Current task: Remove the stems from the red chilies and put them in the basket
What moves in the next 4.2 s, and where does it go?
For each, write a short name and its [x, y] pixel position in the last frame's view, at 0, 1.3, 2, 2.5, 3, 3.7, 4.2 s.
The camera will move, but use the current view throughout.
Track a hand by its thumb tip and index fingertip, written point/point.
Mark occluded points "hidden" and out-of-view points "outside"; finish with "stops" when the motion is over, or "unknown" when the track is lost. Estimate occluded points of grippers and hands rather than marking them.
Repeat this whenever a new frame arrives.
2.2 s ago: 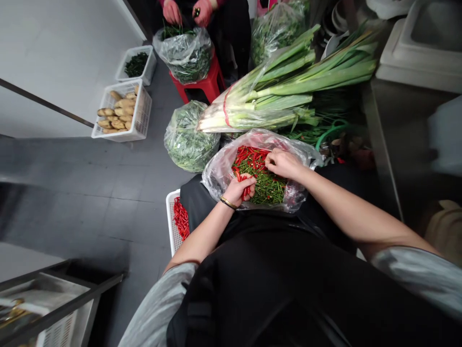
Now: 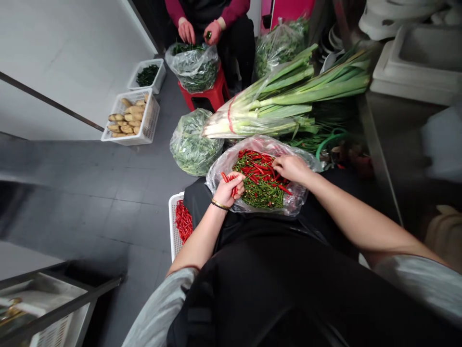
handful of red chilies: [230, 183] [237, 181] [238, 185] [243, 192] [252, 203] [238, 188] [244, 187]
left hand: [245, 178]/[244, 177] [252, 175]/[245, 180] [255, 178]/[246, 181] [256, 184]/[250, 191] [264, 201]/[261, 205] [252, 181]/[245, 186] [263, 185]/[255, 186]

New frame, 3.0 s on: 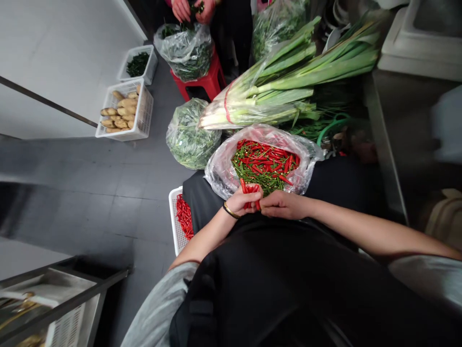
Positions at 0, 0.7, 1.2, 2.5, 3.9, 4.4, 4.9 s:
handful of red chilies: [250, 194] [234, 180] [241, 178] [247, 184] [258, 201] [245, 188] [247, 185]
left hand: [261, 191]/[259, 196] [249, 172]/[243, 177] [260, 175]/[252, 177] [261, 175]/[257, 180] [271, 211]/[263, 207] [258, 183]/[254, 183] [262, 180]/[255, 182]
right hand: [260, 217]/[273, 218] [259, 175]/[263, 175] [262, 185]/[268, 189] [259, 185]/[264, 187] [265, 202]/[273, 208] [275, 165]/[276, 164] [264, 193]/[271, 201]

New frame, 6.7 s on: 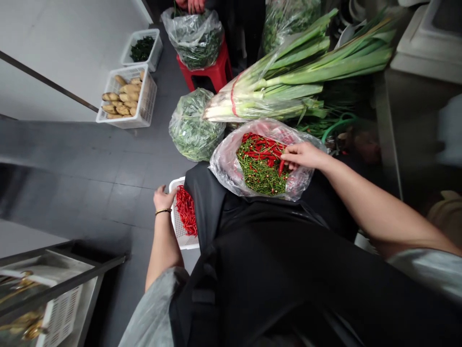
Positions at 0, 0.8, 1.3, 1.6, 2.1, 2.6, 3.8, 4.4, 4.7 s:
red chili: [282, 166] [249, 178] hidden hidden hidden hidden hidden hidden hidden
handful of red chilies: hidden hidden hidden [259, 173] [259, 178] [255, 180] [247, 165] [239, 170] [240, 171]
right hand: [277, 161]/[284, 163] [274, 161]/[268, 161] [269, 179]/[258, 175] [266, 166]/[273, 175] [267, 172]/[271, 178] [264, 197]/[266, 202] [275, 158]/[278, 165] [270, 168]/[269, 166] [261, 154]/[261, 155]

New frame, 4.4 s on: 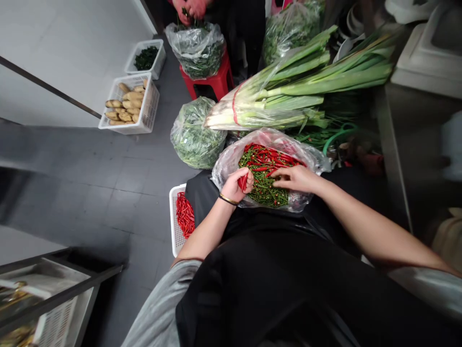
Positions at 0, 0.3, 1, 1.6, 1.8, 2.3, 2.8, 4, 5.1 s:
handful of red chilies: [243, 182] [244, 183] [249, 187] [244, 183] [245, 182] [252, 187] [253, 185] [247, 187] [249, 188]
left hand: [248, 168]/[250, 177] [252, 172]/[253, 173] [257, 182]/[255, 181] [254, 168]/[250, 175] [256, 173]/[248, 178] [263, 179]/[255, 184] [262, 175]/[260, 180] [254, 172]/[255, 178] [260, 179]/[257, 183]
right hand: [273, 179]/[273, 177] [264, 164]/[264, 164] [269, 172]/[267, 170] [269, 171]/[273, 175] [258, 176]/[266, 179] [265, 177]/[269, 180] [269, 193]/[270, 198] [261, 172]/[267, 178] [266, 189]/[273, 192]

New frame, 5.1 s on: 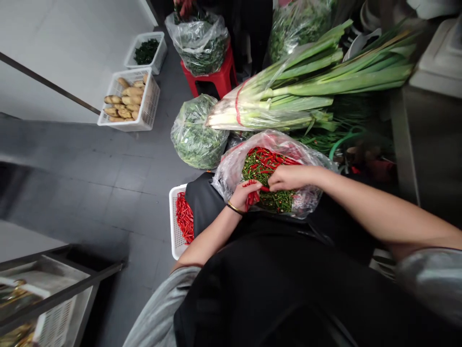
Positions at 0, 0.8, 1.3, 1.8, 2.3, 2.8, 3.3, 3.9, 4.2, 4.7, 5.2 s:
handful of red chilies: [252, 195] [253, 196] [258, 200] [261, 206] [260, 206] [261, 215] [254, 219] [171, 199] hidden hidden hidden
left hand: [263, 186]/[260, 189] [261, 185]/[263, 188] [267, 190]/[264, 192] [273, 198]/[268, 196] [275, 200]/[265, 198] [279, 217]/[274, 213] [272, 220]/[270, 217] [181, 195]/[177, 195] [183, 195]/[178, 194] [269, 208]/[269, 204] [266, 196]/[263, 197]
right hand: [269, 196]/[277, 199] [271, 178]/[268, 176] [275, 198]/[268, 196] [272, 186]/[276, 188] [274, 184]/[275, 182] [276, 193]/[288, 202] [272, 199]/[285, 209] [283, 163]/[289, 153] [270, 165]/[278, 150] [271, 190]/[265, 176] [278, 181]/[277, 178]

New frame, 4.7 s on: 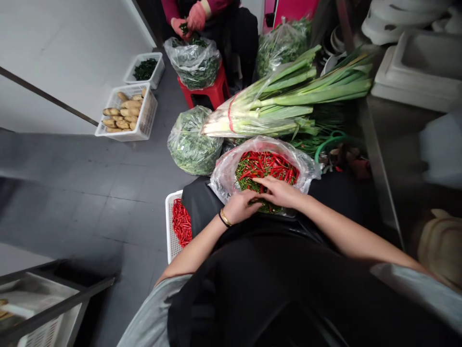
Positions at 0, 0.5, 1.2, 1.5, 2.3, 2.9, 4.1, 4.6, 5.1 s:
handful of red chilies: hidden hidden hidden [263, 209] [265, 181] [245, 181] [253, 180] [242, 190] [255, 187]
left hand: [260, 205]/[261, 201] [257, 195]/[256, 196] [257, 193]/[256, 191] [263, 209]/[264, 212] [268, 182]/[267, 184] [258, 183]/[259, 187] [268, 183]/[265, 185] [251, 192]/[252, 197] [268, 189]/[264, 192]
right hand: [263, 190]/[257, 177] [270, 182]/[269, 179] [270, 186]/[270, 185] [271, 215]/[272, 221] [269, 177]/[274, 183] [266, 179]/[265, 175] [267, 179]/[273, 184] [267, 190]/[264, 191] [267, 183]/[267, 187]

